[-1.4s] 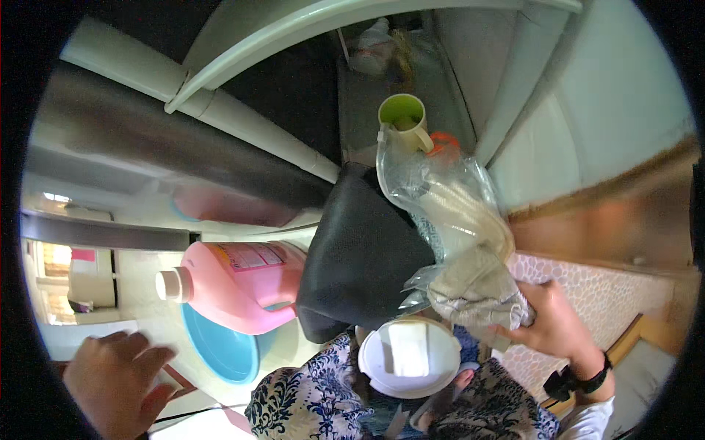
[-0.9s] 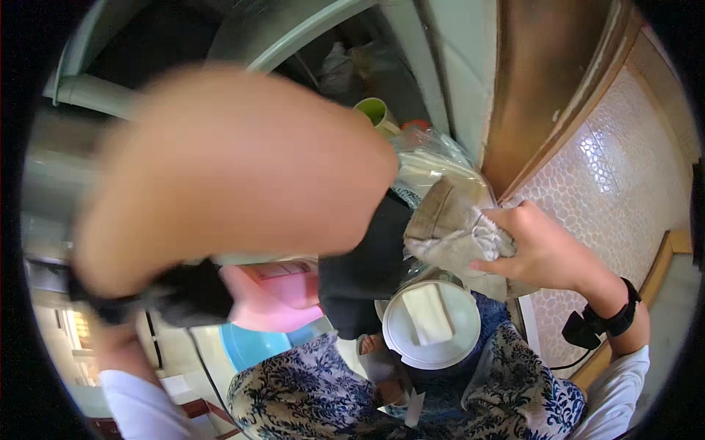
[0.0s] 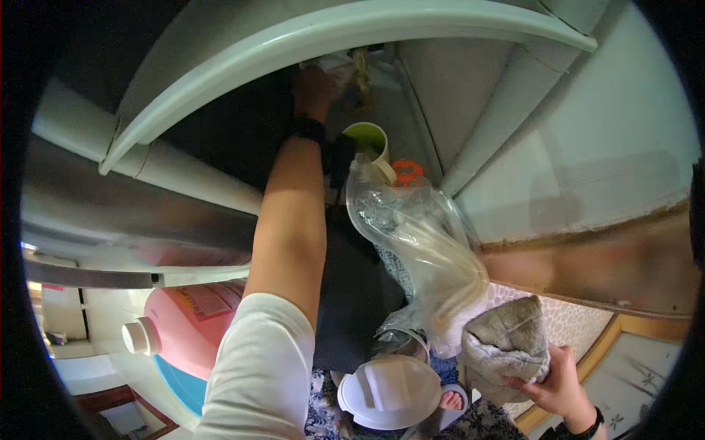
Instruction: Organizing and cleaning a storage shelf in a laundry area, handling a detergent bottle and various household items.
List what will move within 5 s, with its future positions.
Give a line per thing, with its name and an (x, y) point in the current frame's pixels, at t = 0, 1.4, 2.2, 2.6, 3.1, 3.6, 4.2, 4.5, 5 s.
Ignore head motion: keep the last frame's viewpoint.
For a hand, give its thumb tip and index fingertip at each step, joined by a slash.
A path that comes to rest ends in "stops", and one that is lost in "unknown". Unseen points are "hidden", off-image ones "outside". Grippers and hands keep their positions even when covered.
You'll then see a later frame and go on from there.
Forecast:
beige checked cloth: (506, 348) (517, 348) (516, 343) (514, 345) (512, 344) (513, 345) (515, 344) (526, 352) (522, 352)
small white bottle with blue label: hidden (398, 90) hidden hidden hidden (380, 69) stops
straw-colored fiber bundle: (360, 71) hidden hidden hidden hidden (362, 88) (355, 82) (355, 81) (352, 87)
left hand: (332, 83)/(320, 81) (389, 91)/(390, 72) (380, 102)/(374, 81) (358, 99)/(345, 79) (339, 99)/(325, 81) (339, 86)/(324, 68) (330, 83)/(321, 70) (329, 74)/(323, 75) (318, 85)/(309, 81)
right hand: (503, 387)/(513, 358) (515, 380)/(524, 354) (516, 373)/(526, 344) (514, 375)/(523, 346) (513, 372)/(523, 344) (514, 373)/(522, 345) (515, 374)/(524, 345) (524, 383)/(536, 354) (517, 381)/(530, 355)

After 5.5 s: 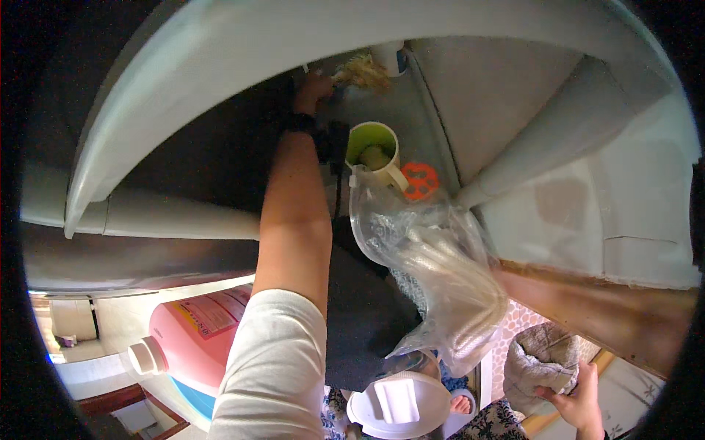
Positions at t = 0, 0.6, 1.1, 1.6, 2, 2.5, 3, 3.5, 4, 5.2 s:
beige checked cloth: (541, 366) (541, 370) (536, 376) (537, 372) (532, 365) (532, 359) (534, 362) (534, 362) (527, 354) (542, 349)
left hand: (324, 89)/(319, 84) (333, 91)/(325, 90) (334, 80)/(322, 73) (333, 85)/(320, 77) (331, 90)/(318, 82) (333, 94)/(319, 87) (336, 94)/(322, 88) (372, 90)/(357, 83) (376, 166)/(372, 135) (362, 95)/(347, 78)
right hand: (535, 395)/(554, 365) (545, 391)/(562, 358) (551, 388)/(567, 369) (534, 399)/(547, 374) (530, 394)/(543, 364) (530, 391)/(541, 364) (532, 391)/(545, 363) (536, 392)/(549, 365) (533, 389)/(542, 361) (542, 369)/(556, 341)

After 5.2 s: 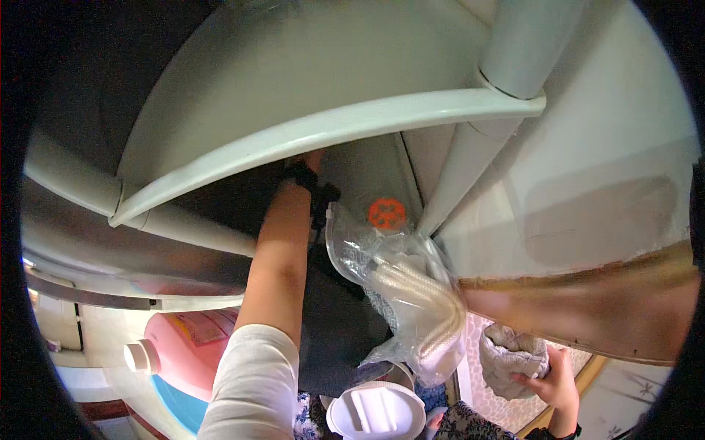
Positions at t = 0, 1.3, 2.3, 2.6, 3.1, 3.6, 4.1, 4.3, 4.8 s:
beige checked cloth: (513, 360) (513, 370) (510, 371) (477, 374) (455, 377) (461, 382) (464, 381) (463, 380) (465, 375)
clear plastic bag with white hose: (404, 291) (385, 326) (380, 204) stops
black folded mat: (339, 330) (339, 330) (339, 330) (321, 332) (306, 313) (289, 296) (272, 290) (292, 260) (309, 209)
left hand: (341, 135)/(328, 120) (325, 190)/(340, 158) (345, 127)/(296, 98) (328, 275)/(308, 236) (293, 300)/(282, 279) (279, 217)/(257, 173) (277, 178)/(272, 137) (291, 133)/(290, 99) (276, 112)/(236, 92)
right hand: (515, 378)/(527, 351) (513, 391)/(525, 370) (509, 393)/(520, 371) (481, 397)/(491, 374) (467, 403)/(473, 377) (467, 406)/(475, 379) (470, 405)/(478, 381) (468, 404)/(477, 379) (471, 400)/(484, 376)

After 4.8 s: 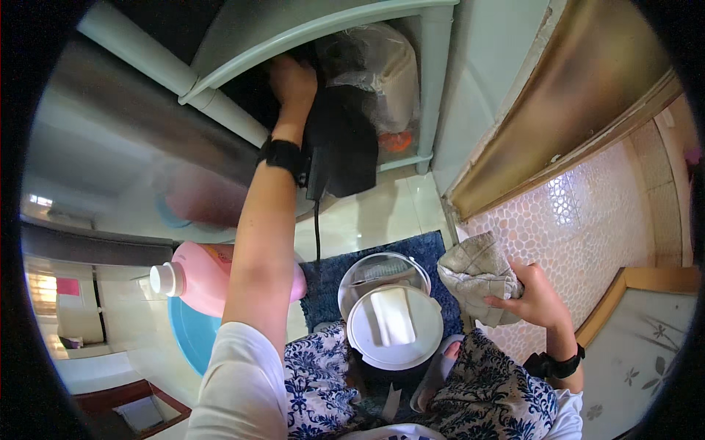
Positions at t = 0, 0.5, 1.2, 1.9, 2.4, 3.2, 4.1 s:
beige checked cloth: (480, 277) (480, 276) (486, 269) (489, 267) (484, 294) (492, 290) (485, 281)
black folded mat: (336, 137) (340, 129) (345, 138) (345, 138) (351, 137) (294, 116) (314, 93)
left hand: (305, 59)/(271, 45) (325, 102)/(300, 91) (360, 276)/(348, 270) (357, 284)/(346, 286) (338, 80)/(304, 60) (321, 53)/(304, 54) (359, 102)/(349, 84)
right hand: (488, 303)/(498, 281) (487, 302)/(496, 280) (495, 288)/(504, 268) (496, 281)/(509, 238) (485, 292)/(491, 240) (493, 289)/(493, 252) (490, 284)/(479, 251)

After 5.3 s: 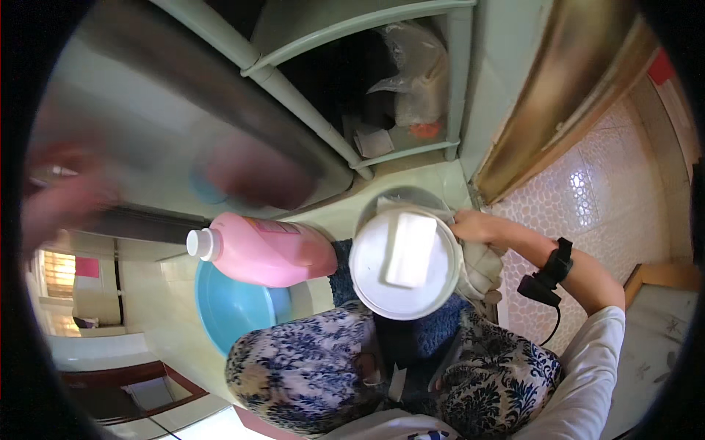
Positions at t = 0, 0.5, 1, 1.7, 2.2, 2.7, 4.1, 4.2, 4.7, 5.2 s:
beige checked cloth: (479, 269) (456, 238) (451, 233) (433, 200) (376, 187) (418, 191) (457, 231) (459, 236) (481, 287) (478, 305)
black folded mat: (347, 88) (333, 67) (335, 72) hidden hidden hidden hidden hidden hidden hidden
white plastic bucket with lid: (404, 256) (397, 171) (388, 156) (391, 118) (372, 98) (372, 103) (372, 111) stops
pink detergent bottle: (264, 251) (264, 251) (264, 251) (264, 251) (264, 251) (264, 251) (264, 251) (264, 251) (274, 257) (364, 220)
right hand: (441, 234)/(451, 233) (440, 176)/(440, 187) (438, 178)/(440, 186) (424, 135)/(409, 151) (367, 127)/(360, 150) (396, 138)/(400, 159) (437, 204)/(436, 165) (442, 209)/(439, 171) (463, 272)/(451, 250) (461, 294)/(446, 271)

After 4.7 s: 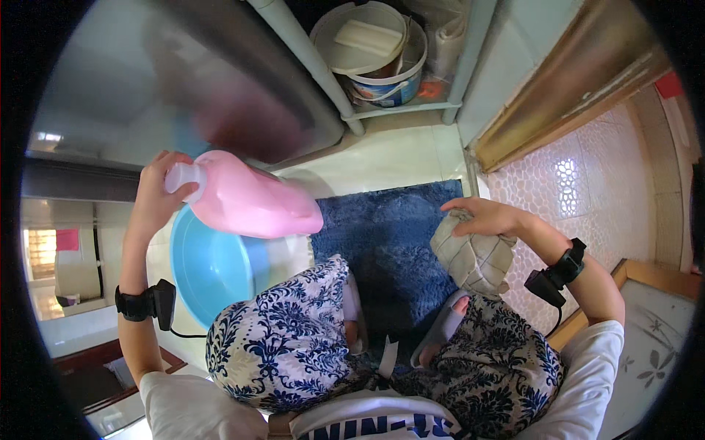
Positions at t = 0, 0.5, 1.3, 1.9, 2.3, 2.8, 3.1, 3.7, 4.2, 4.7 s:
beige checked cloth: (474, 255) (470, 275) (545, 200) hidden hidden hidden hidden hidden hidden hidden
pink detergent bottle: (248, 198) (357, 141) hidden hidden hidden hidden hidden hidden hidden hidden
left hand: (193, 192)/(191, 165) (324, 103)/(303, 87) (184, 257)/(181, 250) unknown
right hand: (455, 235)/(442, 214) (452, 259)/(435, 235) (564, 228)/(560, 155) unknown

